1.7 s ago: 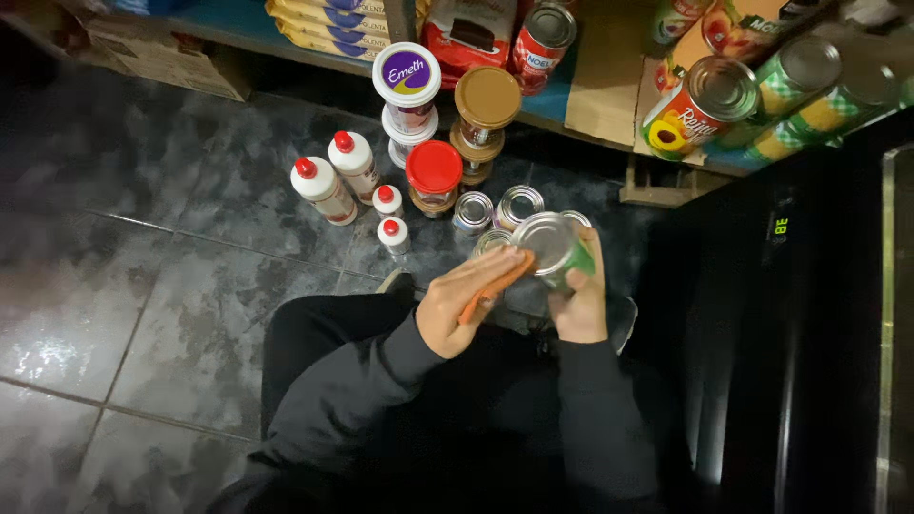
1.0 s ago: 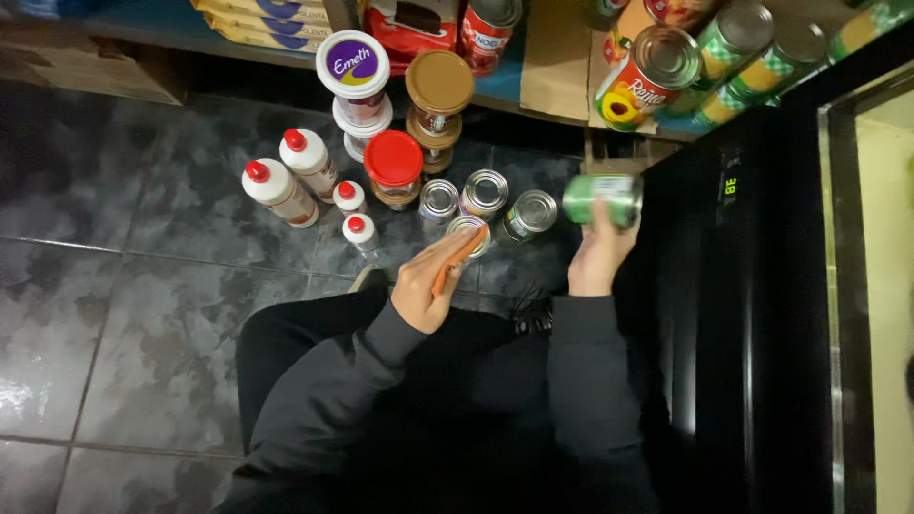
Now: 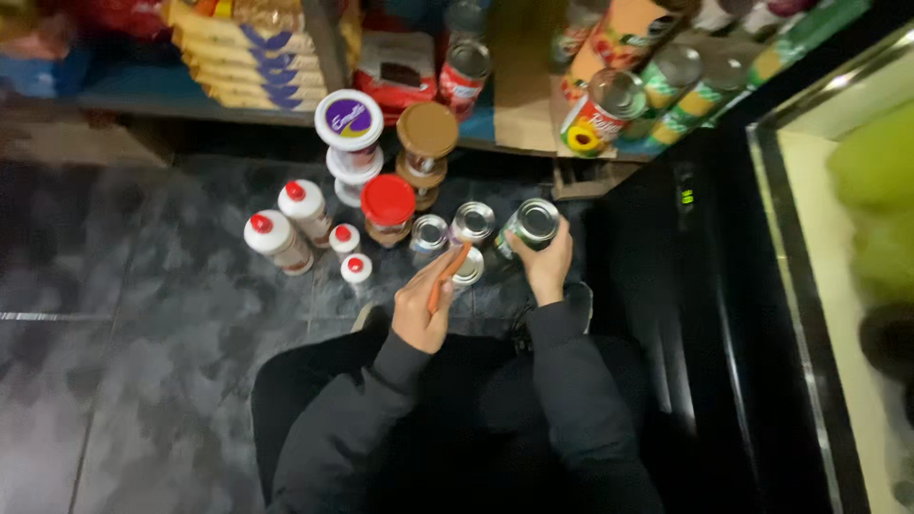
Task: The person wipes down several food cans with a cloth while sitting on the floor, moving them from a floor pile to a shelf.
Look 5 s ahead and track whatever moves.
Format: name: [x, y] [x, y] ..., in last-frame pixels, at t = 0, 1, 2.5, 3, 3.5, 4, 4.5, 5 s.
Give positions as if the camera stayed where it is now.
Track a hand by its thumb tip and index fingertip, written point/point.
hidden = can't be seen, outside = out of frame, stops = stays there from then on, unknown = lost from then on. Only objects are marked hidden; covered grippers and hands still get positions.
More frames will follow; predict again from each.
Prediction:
orange cloth: [448, 276] [434, 278] [431, 270] [430, 285] [429, 299] [434, 295] [458, 287] [476, 309]
green-labelled food can: [828, 19] [828, 19] hidden [728, 21] [599, 219] [481, 283] [496, 282] [498, 287]
left hand: [446, 282]/[454, 252] [434, 272]/[444, 244] [423, 253]/[449, 235] [427, 288]/[441, 258] [394, 288]/[416, 267] [403, 289]/[424, 273] [452, 295]/[464, 275] [488, 326]/[481, 290]
right hand: [505, 236]/[551, 211] [737, 38]/outside outside [693, 56]/outside [587, 227]/[619, 178] [517, 278]/[485, 267] [479, 309]/[497, 256] [516, 289]/[495, 270]

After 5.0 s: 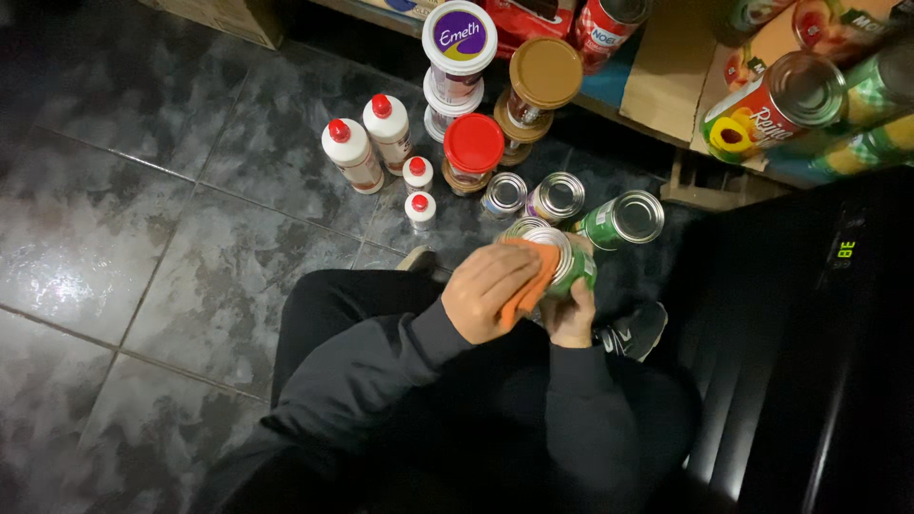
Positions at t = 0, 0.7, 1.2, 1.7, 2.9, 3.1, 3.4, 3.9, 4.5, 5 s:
orange cloth: [530, 280] [526, 277] [517, 271] [522, 274] [522, 254] [527, 244] [508, 231] [525, 229] [541, 218] [546, 226]
green-labelled food can: [563, 264] [564, 272] [561, 271] [558, 273] [566, 267] [556, 269] [534, 270] [535, 265] [551, 261] [548, 264]
left hand: [538, 302]/[543, 261] [544, 303]/[543, 249] [544, 297]/[530, 241] [544, 302]/[538, 247] [546, 301]/[556, 272] [534, 279]/[542, 248] [510, 253]/[525, 226] [517, 251]/[541, 234] [541, 240]/[567, 228] [525, 247]/[560, 238]
right hand: [582, 273]/[566, 245] [563, 293]/[566, 247] [556, 298]/[570, 249] [569, 280]/[560, 251] [590, 263]/[576, 228] [564, 277]/[566, 234] [497, 277]/[558, 251] [536, 272]/[522, 256] [576, 260]/[529, 265] [576, 260]/[533, 260]

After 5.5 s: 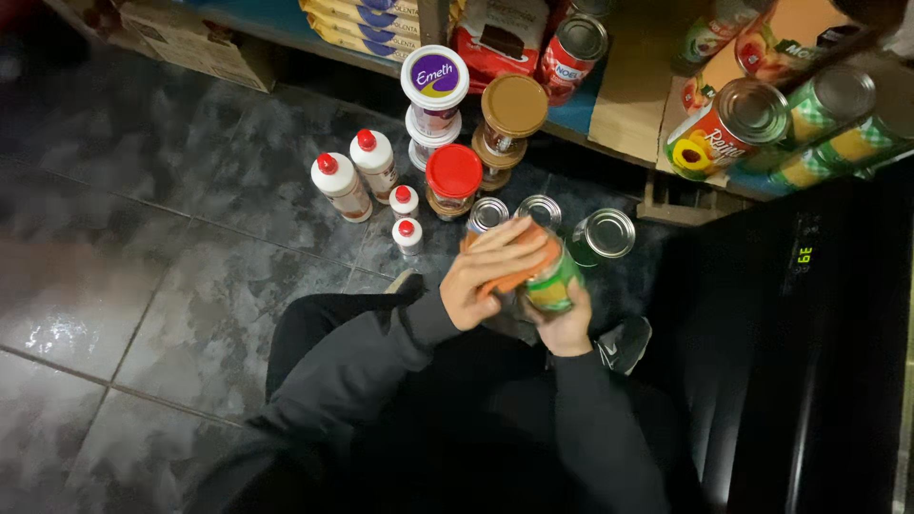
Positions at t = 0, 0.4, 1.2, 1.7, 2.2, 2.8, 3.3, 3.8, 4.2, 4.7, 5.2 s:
orange cloth: [520, 260] [524, 260] [514, 255] [500, 259] [495, 259] [499, 261] [494, 255] [494, 256] [497, 260] [510, 263] [497, 258]
green-labelled food can: [548, 278] [548, 278] [535, 280] [538, 278] [532, 278] [537, 275] [527, 275] [529, 276] [532, 276] [543, 273] [564, 266]
left hand: [498, 309]/[545, 256] [547, 311]/[544, 250] [515, 263]/[533, 249] [511, 262]/[528, 246] [508, 254]/[527, 240] [514, 260]/[531, 241] [514, 258]/[531, 242] [501, 256]/[519, 239] [510, 265]/[522, 240] [520, 279]/[530, 243] [526, 289]/[541, 262]
right hand: [573, 277]/[542, 270] [572, 281]/[539, 266] [551, 280]/[521, 278] [517, 292]/[543, 265] [498, 290]/[555, 262] [517, 291]/[528, 268] [493, 293]/[554, 256] [497, 292]/[549, 264] [496, 291]/[551, 259] [541, 283]/[540, 266] [583, 271]/[558, 257]

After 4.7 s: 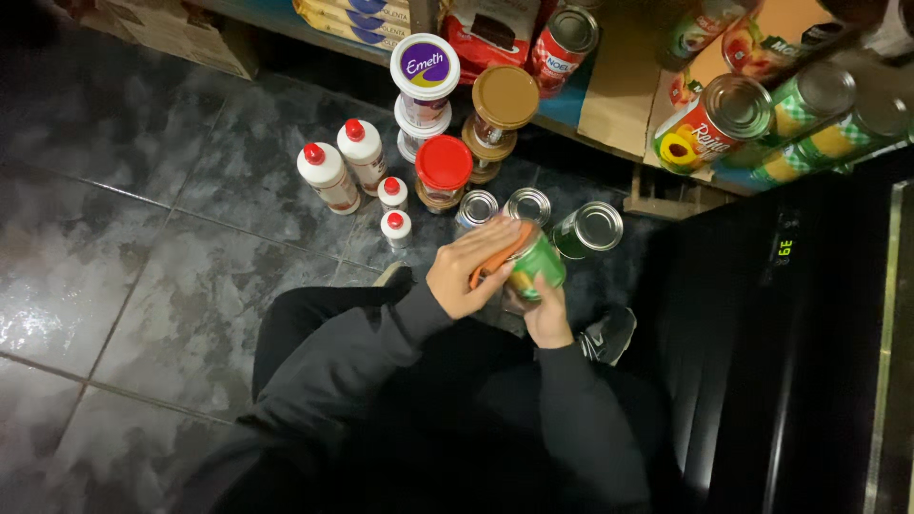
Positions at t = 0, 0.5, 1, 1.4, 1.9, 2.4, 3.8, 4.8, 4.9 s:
green-labelled food can: [534, 264] [555, 257] [552, 263] [559, 260] [553, 262] [540, 264] [553, 262] [559, 266] [563, 260]
left hand: [514, 269]/[524, 232] [519, 279]/[534, 251] [512, 263]/[526, 244] [514, 263]/[529, 246] [511, 254]/[530, 238] [507, 251]/[526, 232] [511, 266]/[534, 252] [518, 270]/[536, 242] [518, 273]/[538, 248]
right hand: [532, 273]/[531, 256] [574, 261]/[548, 248] [541, 269]/[569, 238] [549, 271]/[579, 244] [534, 275]/[577, 247] [515, 281]/[561, 250] [557, 263]/[564, 241] [559, 270]/[565, 242] [564, 266]/[571, 242]

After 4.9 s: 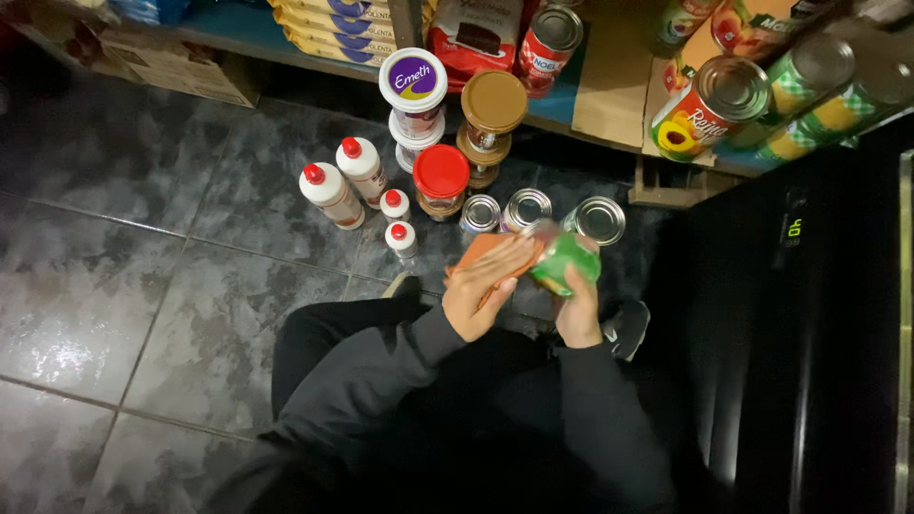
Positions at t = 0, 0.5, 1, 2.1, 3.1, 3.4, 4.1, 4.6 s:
orange cloth: [488, 257] [510, 252] [498, 256] [511, 259] [507, 252] [508, 253] [504, 258] [496, 256]
green-labelled food can: [564, 260] [558, 268] [547, 266] [564, 264] [552, 275] stops
left hand: [514, 277]/[532, 250] [514, 275]/[527, 248] [515, 273]/[529, 245] [530, 293]/[543, 258] [519, 285]/[535, 247] [517, 286]/[538, 250] [518, 283]/[539, 252] [507, 270]/[528, 244]
right hand: [565, 266]/[571, 241] [558, 272]/[566, 242] [545, 271]/[566, 242] [583, 266]/[563, 252] [561, 273]/[546, 251] [560, 274]/[544, 252] [553, 274]/[553, 250] [535, 285]/[562, 250]

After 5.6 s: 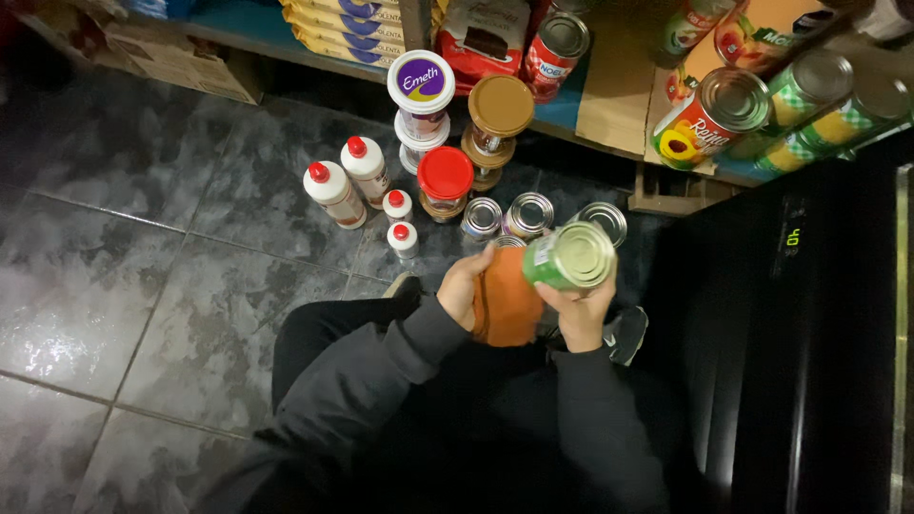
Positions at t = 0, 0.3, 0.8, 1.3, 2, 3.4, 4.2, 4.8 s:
orange cloth: [506, 297] [492, 253] [511, 266] [520, 258] [505, 265] [527, 257] [518, 257] [519, 262]
green-labelled food can: [568, 257] [545, 258] [555, 270] [562, 262] [557, 263] stops
left hand: [499, 243]/[519, 254] [471, 245]/[501, 229] [515, 290]/[535, 250] [508, 273]/[531, 247] [507, 271]/[531, 250] [521, 278]/[539, 250] [518, 277]/[536, 247] [522, 284]/[538, 252]
right hand: [531, 284]/[587, 236] [520, 285]/[575, 236] [527, 290]/[570, 246] [532, 282]/[571, 250] [536, 278]/[568, 246] [558, 277]/[564, 244] [541, 282]/[564, 246] [544, 278]/[567, 245]

